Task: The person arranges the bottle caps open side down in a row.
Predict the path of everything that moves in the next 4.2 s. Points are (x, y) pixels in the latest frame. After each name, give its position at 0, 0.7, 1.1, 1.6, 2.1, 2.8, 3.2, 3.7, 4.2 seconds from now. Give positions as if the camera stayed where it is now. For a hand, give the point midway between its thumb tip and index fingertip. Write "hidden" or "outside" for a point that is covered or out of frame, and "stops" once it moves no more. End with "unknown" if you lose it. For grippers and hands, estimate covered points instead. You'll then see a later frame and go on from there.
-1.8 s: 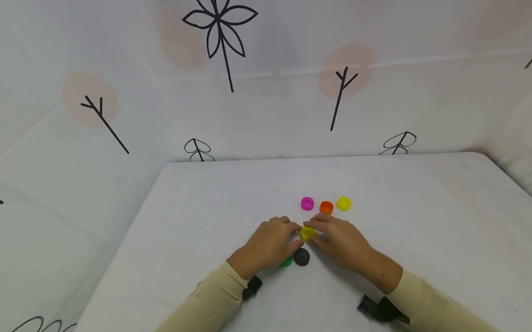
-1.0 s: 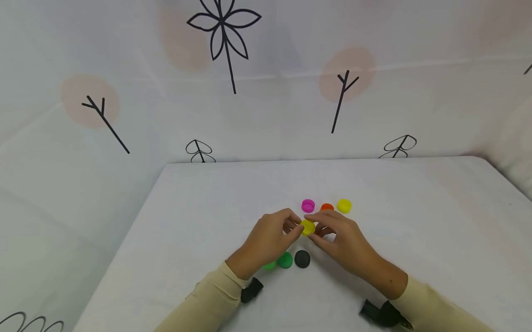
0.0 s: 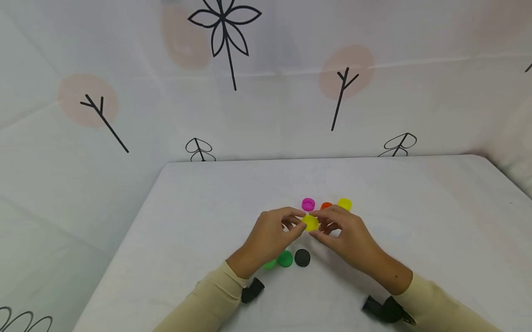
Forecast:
yellow bottle cap: (310, 223) (311, 222) (311, 224) (311, 225) (312, 227) (312, 228) (311, 230) (311, 237) (312, 241)
left hand: (314, 222) (317, 224) (318, 227) (319, 230) (319, 232) (318, 232) (317, 234) (318, 239) (318, 244)
right hand: (319, 227) (317, 225) (320, 223) (320, 226) (320, 229) (319, 233) (319, 235) (320, 241) (321, 246)

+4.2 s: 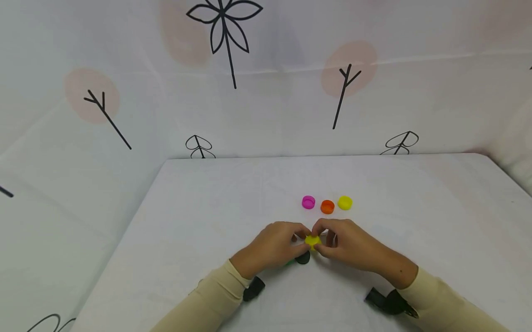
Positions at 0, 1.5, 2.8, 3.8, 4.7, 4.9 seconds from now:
yellow bottle cap: (313, 241) (316, 251) stops
left hand: (319, 243) (320, 250) (322, 245) (323, 230) stops
right hand: (321, 245) (327, 256) (330, 236) stops

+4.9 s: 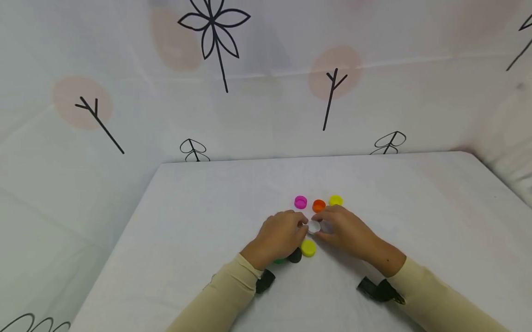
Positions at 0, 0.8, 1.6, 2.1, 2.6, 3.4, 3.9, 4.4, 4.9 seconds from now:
white bottle cap with blue label: (313, 226) (313, 216) (313, 216) (316, 219) (321, 224) (325, 241) (324, 244) stops
left hand: (315, 227) (316, 217) (319, 218) (321, 223) (328, 229) (330, 243) (330, 249) (329, 248) (338, 239)
right hand: (322, 231) (321, 221) (321, 216) (324, 219) (331, 226) (334, 245) (333, 248) (334, 247) (350, 232)

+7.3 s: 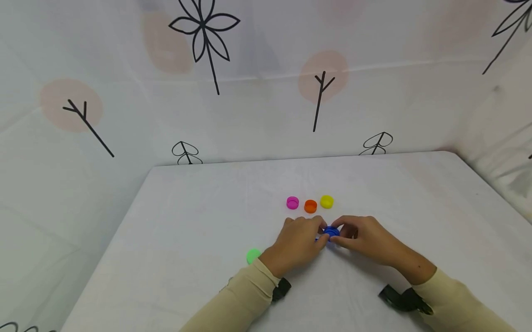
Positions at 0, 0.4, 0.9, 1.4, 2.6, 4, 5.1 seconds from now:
right hand: (338, 236) (339, 232) (338, 232) (340, 226) (340, 230) (338, 235) (338, 238)

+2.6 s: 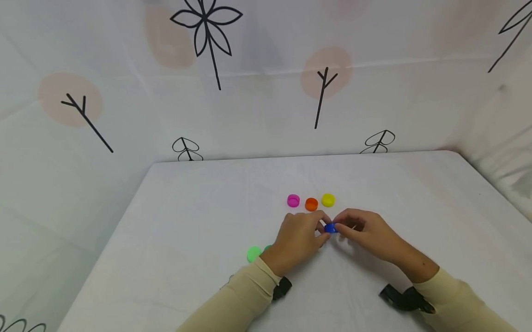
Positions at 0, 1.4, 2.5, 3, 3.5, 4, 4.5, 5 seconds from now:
blue bottle cap: (330, 228) (330, 231) (331, 234) (331, 235) stops
right hand: (341, 228) (340, 233) (339, 236) stops

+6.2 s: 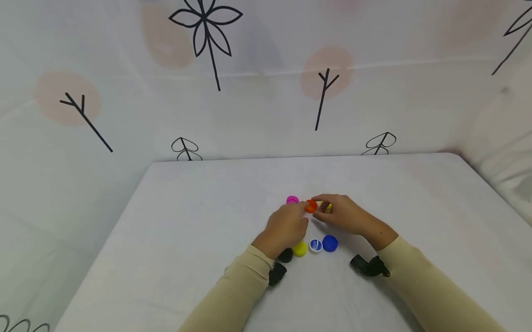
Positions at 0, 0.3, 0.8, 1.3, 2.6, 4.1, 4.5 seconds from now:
orange bottle cap: (311, 206) (310, 210) (313, 215) (316, 211) (339, 224) (346, 239) (345, 240)
left hand: (316, 214) (317, 214) (320, 216) (320, 208) (345, 225) (350, 244) (349, 245)
right hand: (320, 209) (319, 212) (323, 217) (323, 215) (347, 226) (354, 242) (354, 243)

